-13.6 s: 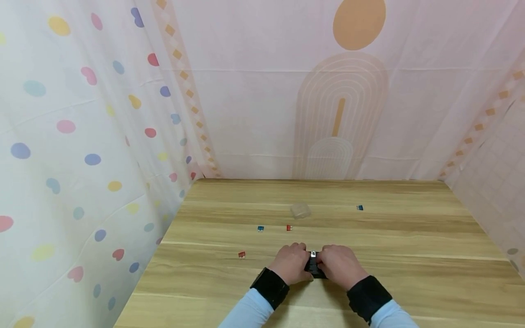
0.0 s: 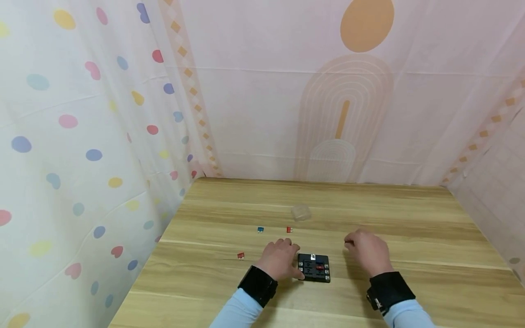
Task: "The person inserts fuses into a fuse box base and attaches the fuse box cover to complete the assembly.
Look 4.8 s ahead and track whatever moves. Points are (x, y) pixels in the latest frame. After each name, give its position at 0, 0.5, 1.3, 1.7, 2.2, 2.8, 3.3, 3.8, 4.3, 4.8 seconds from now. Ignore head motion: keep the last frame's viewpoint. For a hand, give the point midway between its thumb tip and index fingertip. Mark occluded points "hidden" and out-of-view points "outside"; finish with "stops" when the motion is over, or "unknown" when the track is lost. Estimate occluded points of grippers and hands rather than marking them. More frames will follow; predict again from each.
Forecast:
blue blade fuse: hidden (340, 246) (331, 255) (329, 258) (327, 259) (321, 266) (318, 271) hidden hidden hidden
left hand: (288, 263) (291, 262) (296, 268) stops
right hand: (333, 243) (327, 248) (318, 257) (315, 259) (315, 260) (310, 267) (308, 273) stops

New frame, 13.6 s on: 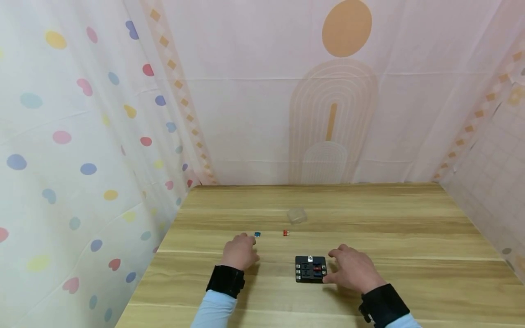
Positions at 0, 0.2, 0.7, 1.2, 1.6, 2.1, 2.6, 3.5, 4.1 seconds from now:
left hand: (245, 251) (242, 251) (236, 253) (232, 259) (230, 257) stops

